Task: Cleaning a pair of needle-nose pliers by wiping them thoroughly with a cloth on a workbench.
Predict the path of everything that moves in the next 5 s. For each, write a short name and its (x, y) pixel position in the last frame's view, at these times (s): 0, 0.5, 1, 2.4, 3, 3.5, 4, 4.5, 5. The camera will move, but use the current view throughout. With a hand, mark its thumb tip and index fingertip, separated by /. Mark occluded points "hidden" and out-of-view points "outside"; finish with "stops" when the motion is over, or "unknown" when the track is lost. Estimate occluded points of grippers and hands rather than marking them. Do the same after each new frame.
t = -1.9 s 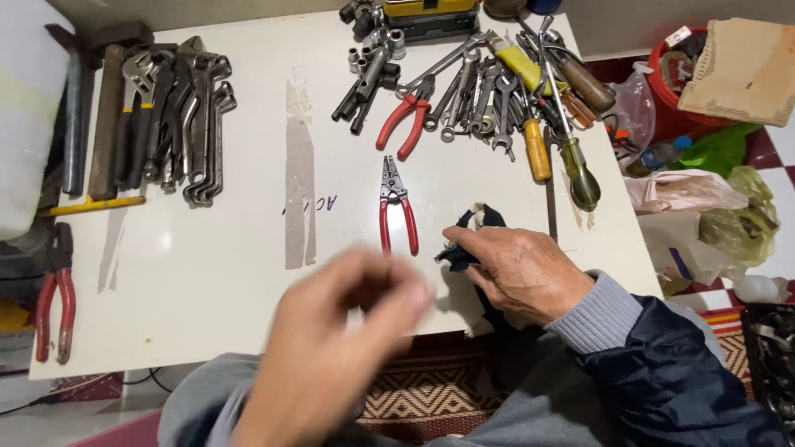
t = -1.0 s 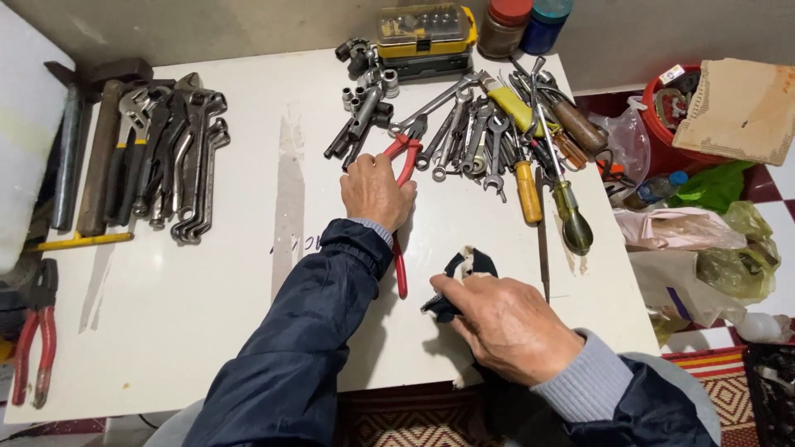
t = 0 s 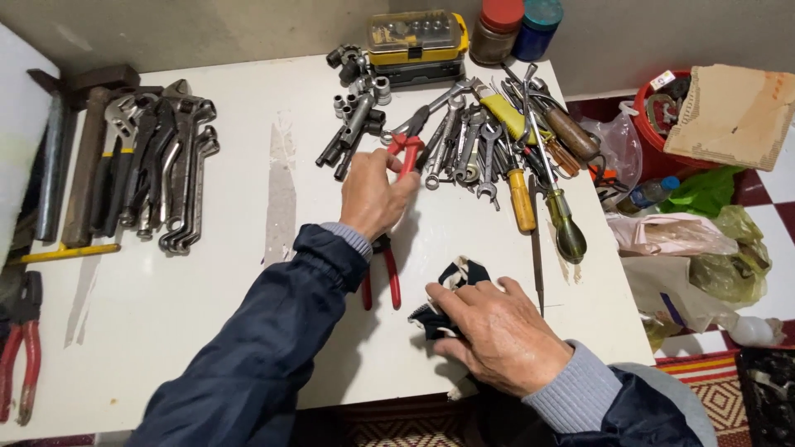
red-handled diagonal cutting pliers: (406, 145) (344, 292) (351, 359) (365, 378) (365, 353) (363, 357) (375, 371) stops
black and cream striped cloth: (457, 304) (455, 331) (445, 282) (456, 285) (475, 272) (481, 282) (450, 310) (439, 325) (438, 335)
left hand: (410, 175)/(398, 175) (346, 281)/(381, 269) (351, 304)/(397, 315) (397, 347)/(428, 356) (389, 335)/(425, 327) (388, 338)/(426, 327) (387, 320)/(426, 345) (377, 316)/(422, 330) (375, 318)/(421, 334)
right hand: (447, 349)/(434, 289) (474, 324)/(456, 300) (478, 263)/(458, 249) (460, 295)/(448, 270) (501, 270)/(476, 253) (515, 235)/(490, 227) (459, 280)/(461, 226) (411, 300)/(435, 275) (429, 295)/(429, 281)

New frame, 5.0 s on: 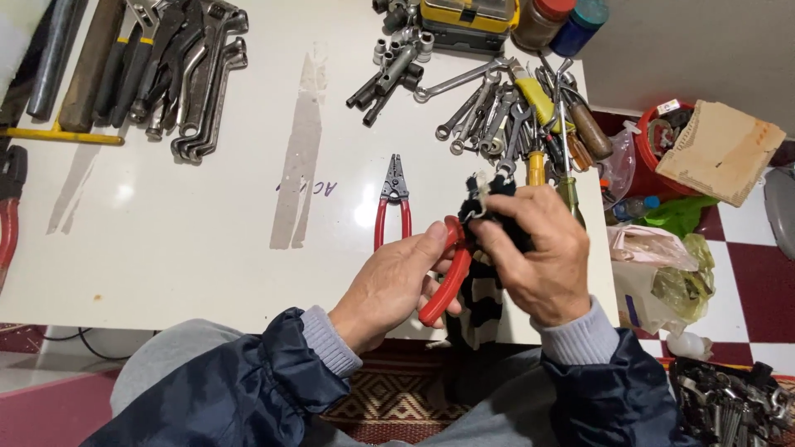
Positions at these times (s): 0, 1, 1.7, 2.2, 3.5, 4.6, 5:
red-handled diagonal cutting pliers: (457, 248) (461, 245) (450, 231) (446, 232) (450, 237) (434, 237) (437, 245)
left hand: (436, 223)/(455, 254) (431, 224)/(453, 256) (457, 240)/(453, 238) (457, 244)/(443, 228) (458, 252)/(442, 235) (460, 277)/(427, 234) (463, 286)/(421, 241)
right hand: (482, 214)/(487, 199) (496, 204)/(498, 192) (524, 189)/(532, 175) (494, 201)/(492, 190) (499, 198)/(492, 184) (526, 186)/(529, 171) (475, 214)/(477, 203)

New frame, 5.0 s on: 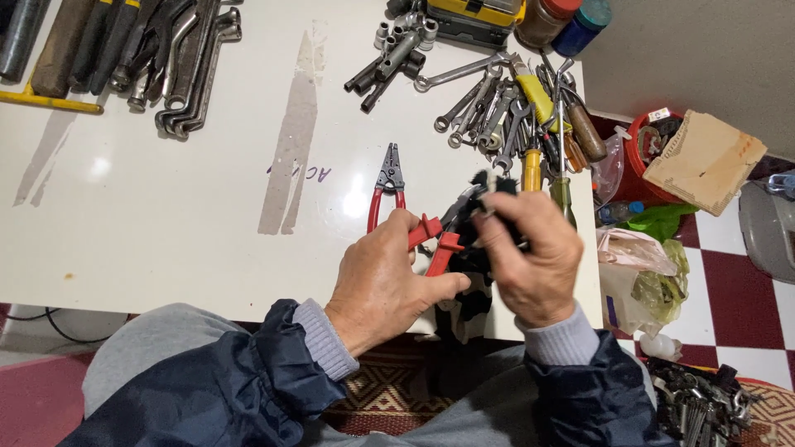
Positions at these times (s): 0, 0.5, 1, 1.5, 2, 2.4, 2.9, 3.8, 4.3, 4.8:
red-handled diagonal cutting pliers: (436, 238) (434, 240) (435, 238) (435, 242) (433, 241) (435, 242) (436, 243) (435, 245) (435, 234) (449, 256)
black and cream striped cloth: (473, 252) (471, 261) (470, 261) (471, 259) (466, 260) (476, 258) (470, 257) (468, 258) (490, 240) (475, 235)
left hand: (460, 281)/(419, 233) (444, 277)/(412, 233) (442, 274)/(414, 234) (437, 278)/(410, 239) (433, 278)/(409, 239) (435, 278)/(412, 238) (435, 278)/(413, 237) (433, 281)/(412, 242) (453, 270)/(421, 235) (473, 292)/(452, 274)
right hand: (477, 210)/(482, 198) (469, 218)/(468, 213) (480, 207)/(481, 192) (483, 206)/(474, 196) (478, 209)/(472, 200) (496, 200)/(493, 186) (467, 212)/(471, 194) (479, 208)/(472, 193) (533, 193)/(534, 180) (487, 214)/(493, 200)

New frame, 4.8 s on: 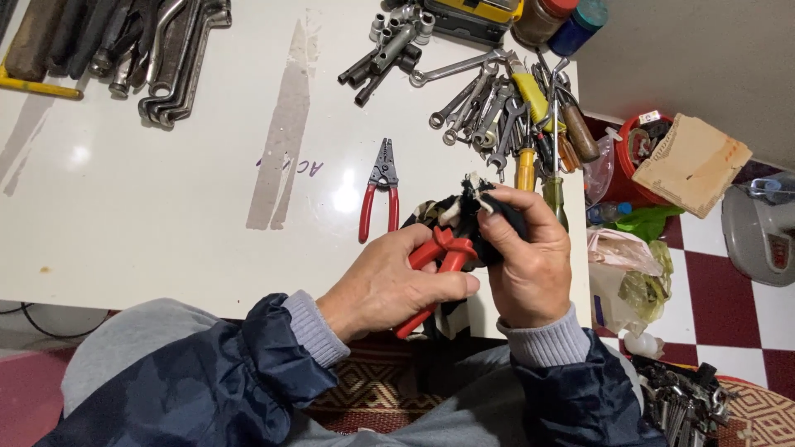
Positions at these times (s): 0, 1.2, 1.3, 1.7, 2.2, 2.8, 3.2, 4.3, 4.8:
red-handled diagonal cutting pliers: (446, 251) (453, 250) (445, 243) (463, 253) (445, 250) (447, 246) (446, 246) (440, 239) (452, 249)
black and cream striped cloth: (472, 230) (492, 236) (491, 236) (493, 243) (473, 246) (472, 255) (471, 258) (492, 249) (490, 250)
left hand: (469, 288)/(447, 269) (463, 269)/(461, 278) (454, 248)/(461, 270) (465, 261)/(459, 273) (452, 304)/(433, 242) (452, 294)/(448, 270) (455, 293)/(456, 274) (454, 290)/(458, 265) (453, 300)/(456, 272)
right hand: (485, 209)/(491, 195) (539, 185)/(522, 180) (545, 188)/(524, 179) (500, 204)/(510, 182) (478, 208)/(502, 203) (474, 202)/(485, 199) (477, 209)/(483, 202) (514, 196)/(521, 187) (501, 192)/(510, 186)

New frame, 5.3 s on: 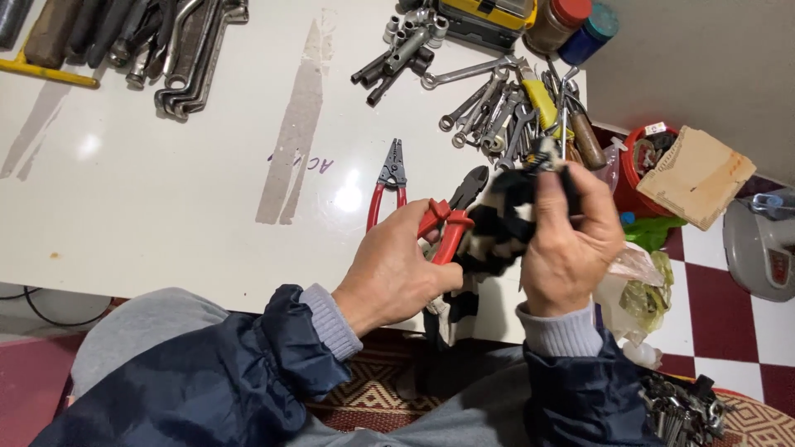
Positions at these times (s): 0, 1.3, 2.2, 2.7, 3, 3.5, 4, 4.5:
red-handled diagonal cutting pliers: (446, 221) (442, 224) (454, 220) (453, 225) (445, 211) (458, 209) stops
black and cream striped cloth: (494, 232) (460, 257) (483, 243) (475, 240) (487, 225) (488, 224) (475, 242) (522, 225)
left hand: (455, 274)/(442, 217) (424, 257)/(426, 190) (448, 266)/(433, 194) (441, 262)/(436, 192) (448, 258)/(429, 185) (450, 248)/(440, 175) (434, 252)/(437, 180) (472, 261)/(457, 224)
right hand: (538, 174)/(547, 164) (455, 223)/(462, 202) (502, 190)/(511, 172) (470, 209)/(480, 188) (526, 184)/(544, 160) (506, 175)/(480, 163) (474, 187)/(474, 186) (622, 150)/(582, 145)

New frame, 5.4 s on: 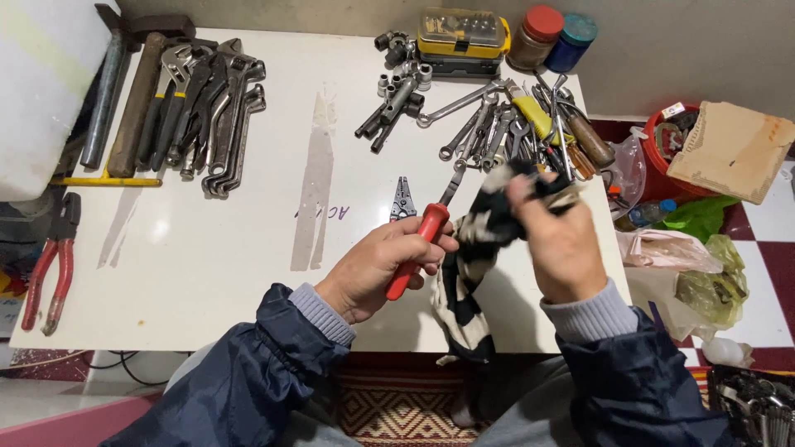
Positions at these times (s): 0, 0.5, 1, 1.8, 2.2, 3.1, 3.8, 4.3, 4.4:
red-handled diagonal cutting pliers: (431, 223) (445, 239) (451, 248) (442, 241) (449, 233) (427, 226) (438, 238) (406, 201) (407, 200)
black and cream striped cloth: (482, 236) (475, 208) (499, 203) (470, 240) (472, 236) (509, 206) (490, 218) (501, 207) (487, 208)
left hand: (436, 253)/(451, 234) (441, 266)/(461, 256) (451, 276)/(464, 270) (448, 257)/(446, 270) (438, 243)/(436, 239) (434, 231)/(433, 245) (443, 246)/(439, 261) (426, 241)/(401, 232) (415, 238)/(395, 227)
right hand: (514, 179)/(505, 180) (478, 201)/(465, 171) (542, 166)/(530, 164) (445, 267)/(452, 235) (459, 250)/(466, 222) (514, 199)/(537, 168) (475, 230)/(482, 182) (518, 203)/(522, 147) (499, 205)/(503, 154)

